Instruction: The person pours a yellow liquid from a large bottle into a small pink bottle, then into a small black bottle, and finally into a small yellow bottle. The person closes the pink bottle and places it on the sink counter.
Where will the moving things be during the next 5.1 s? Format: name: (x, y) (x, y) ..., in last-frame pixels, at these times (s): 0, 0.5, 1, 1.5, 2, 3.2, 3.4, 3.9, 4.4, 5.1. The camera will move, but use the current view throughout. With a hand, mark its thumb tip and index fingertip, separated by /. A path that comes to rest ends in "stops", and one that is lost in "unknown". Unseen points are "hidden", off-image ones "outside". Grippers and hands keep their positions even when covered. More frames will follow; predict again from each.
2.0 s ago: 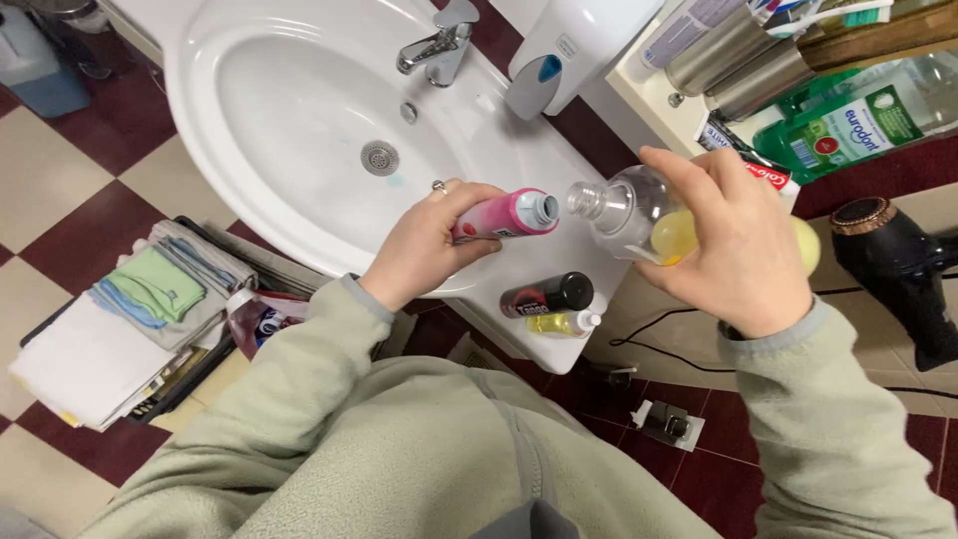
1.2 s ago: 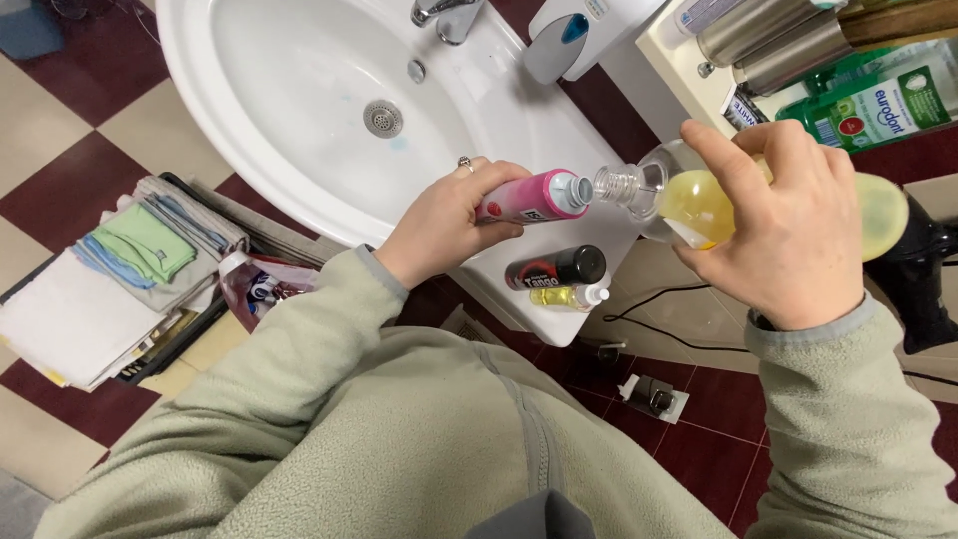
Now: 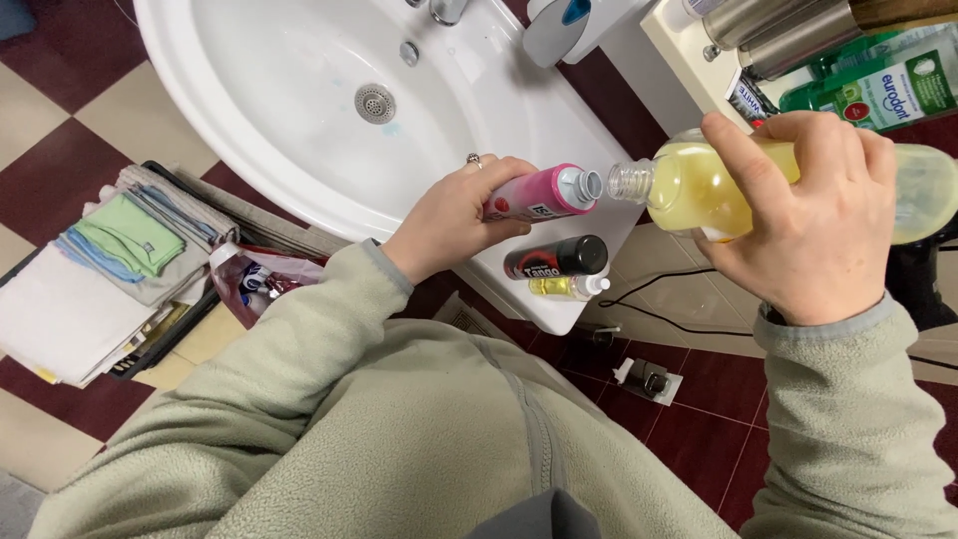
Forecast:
small pink bottle: (539, 195) (543, 194) (546, 194) (550, 196) (554, 196) (546, 198) (543, 194) (523, 65) outside outside
large clear bottle of yellow liquid: (781, 190) (789, 180) (794, 170) (789, 169) (793, 169) (797, 171) (795, 172) (680, 131) (629, 116) (656, 126)
left hand: (530, 226)/(538, 187) (532, 225)/(543, 184) (537, 224)/(546, 184) (540, 228)/(548, 188) (543, 228)/(552, 188) (542, 228)/(551, 191) (540, 228)/(548, 187) (505, 115)/(519, 52) outside outside
right hand: (708, 203)/(714, 121) (721, 188)/(725, 115) (742, 177)/(732, 108) (737, 176)/(735, 114) (742, 170)/(740, 115) (742, 161)/(744, 115) (696, 173)/(743, 115) (634, 172)/(698, 49) (594, 123)/outside (619, 132)/(725, 12)

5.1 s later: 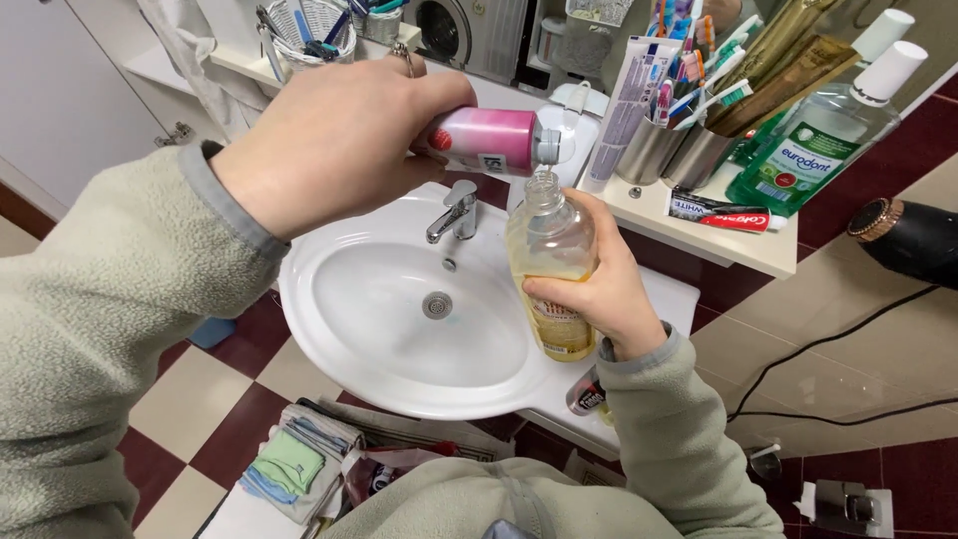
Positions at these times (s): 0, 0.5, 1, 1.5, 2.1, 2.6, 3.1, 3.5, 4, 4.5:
small pink bottle: (485, 141) (459, 191) (449, 301) (465, 312) (467, 313) (474, 318) (488, 322) (496, 323) stops
large clear bottle of yellow liquid: (555, 269) (561, 283) (578, 265) (572, 276) (575, 276) (606, 265) (625, 263) (636, 264) (640, 266) (645, 265)
left hand: (443, 162)/(444, 118) (429, 215)/(436, 177) (454, 326)/(450, 287) (469, 339)/(468, 300) (471, 339)/(469, 304) (476, 345)/(474, 314) (488, 351)/(487, 318) (493, 353)/(493, 319) stops
right hand: (529, 283)/(563, 194) (532, 296)/(562, 203) (570, 301)/(548, 208) (564, 315)/(534, 229) (569, 317)/(535, 231) (583, 307)/(542, 227) (615, 301)/(557, 229) (621, 303)/(570, 231) (624, 299)/(573, 232) (632, 303)/(578, 230)

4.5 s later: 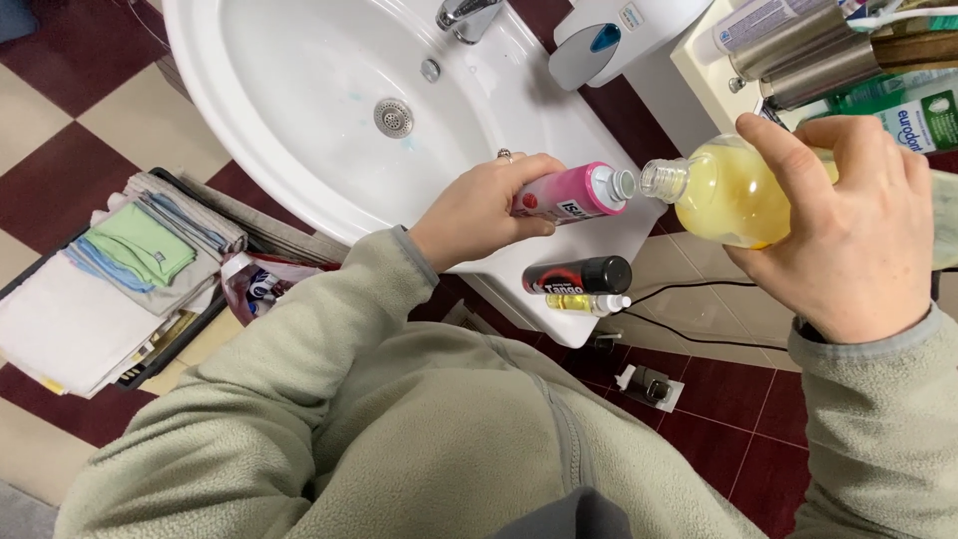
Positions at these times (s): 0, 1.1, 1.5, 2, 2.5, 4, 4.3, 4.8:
large clear bottle of yellow liquid: (805, 199) (812, 202) (812, 202) (814, 202) (817, 205) (841, 205) (846, 206) (851, 202)
right hand: (737, 229)/(753, 121) (740, 227)/(759, 121) (739, 219)/(760, 122) (740, 228)/(761, 124) (735, 223)/(768, 124) (757, 220)/(800, 124) (749, 213)/(804, 124) (755, 211)/(810, 122)

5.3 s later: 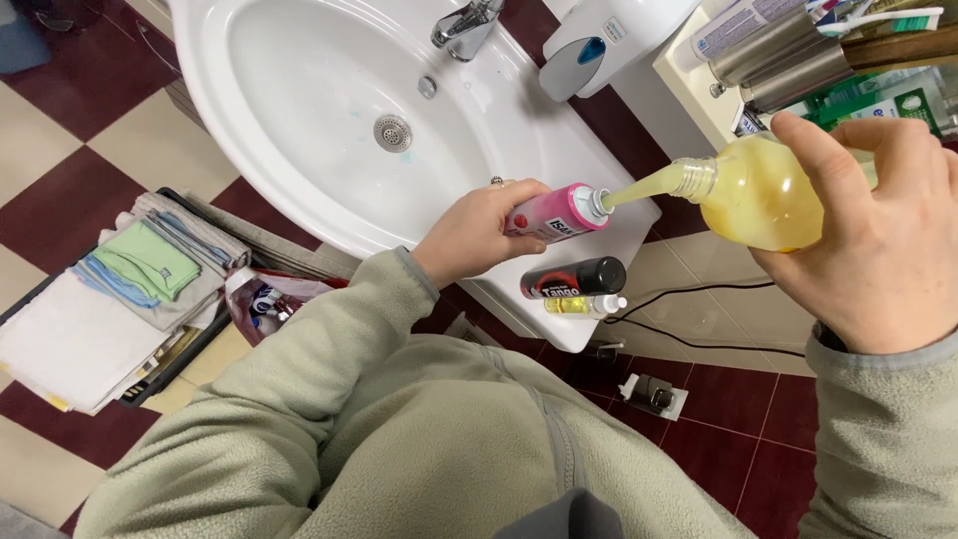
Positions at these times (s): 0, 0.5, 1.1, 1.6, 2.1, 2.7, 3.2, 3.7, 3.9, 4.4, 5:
large clear bottle of yellow liquid: (831, 198) (835, 200) (840, 202) (842, 202) (840, 201) (839, 201) (847, 202) (850, 202) (854, 200) stops
right hand: (743, 201)/(788, 119) (751, 200)/(793, 122) (762, 213)/(790, 127) (771, 219)/(793, 124) (759, 210)/(787, 122) (768, 202)/(780, 125) (766, 204)/(773, 125) (740, 193)/(763, 124) (741, 192)/(764, 122) (734, 191)/(763, 119) (750, 184)/(765, 120)

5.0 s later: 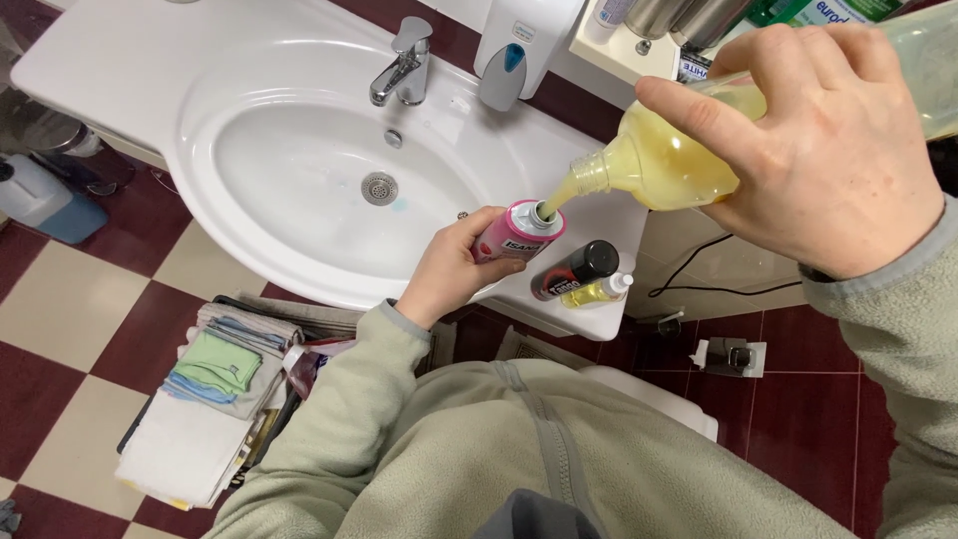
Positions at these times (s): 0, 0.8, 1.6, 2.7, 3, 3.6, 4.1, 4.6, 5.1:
right hand: (671, 140)/(652, 81) (676, 140)/(652, 79) (686, 142)/(647, 83) (681, 132)/(637, 88) (670, 138)/(634, 93) (666, 141)/(634, 95) (681, 154)/(635, 101) (673, 157)/(633, 102) (667, 159)/(631, 102)

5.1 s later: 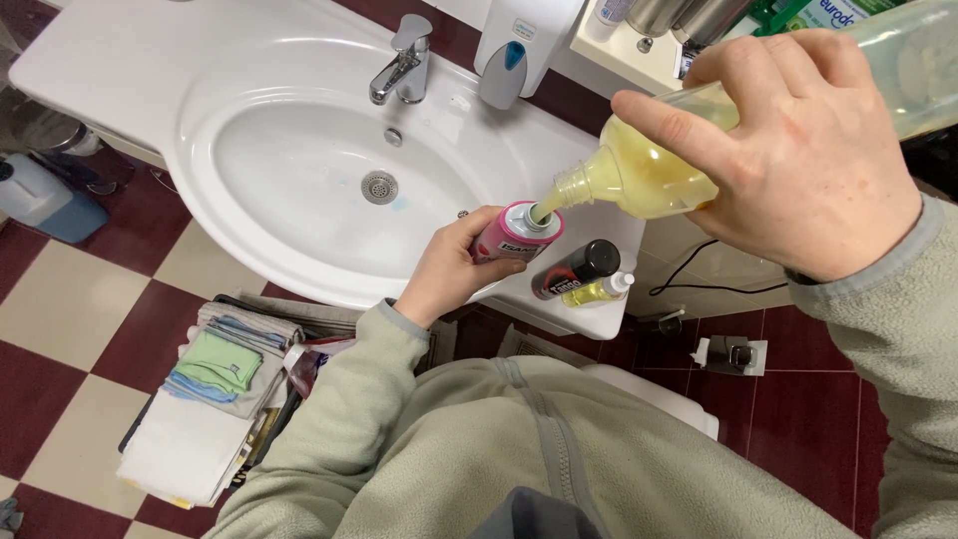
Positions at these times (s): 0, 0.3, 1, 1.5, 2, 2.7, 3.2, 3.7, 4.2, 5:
large clear bottle of yellow liquid: (762, 124) (760, 123) (761, 123) (765, 124) (764, 127) (759, 127) (756, 135) (728, 155) (709, 173) (704, 192)
right hand: (666, 157)/(629, 99) (665, 157)/(629, 99) (668, 155)/(631, 100) (669, 148)/(632, 100) (670, 153)/(632, 104) (663, 147)/(627, 102) (674, 155)/(626, 107) (635, 175)/(628, 110) (621, 196)/(630, 123) (628, 212)/(644, 140)

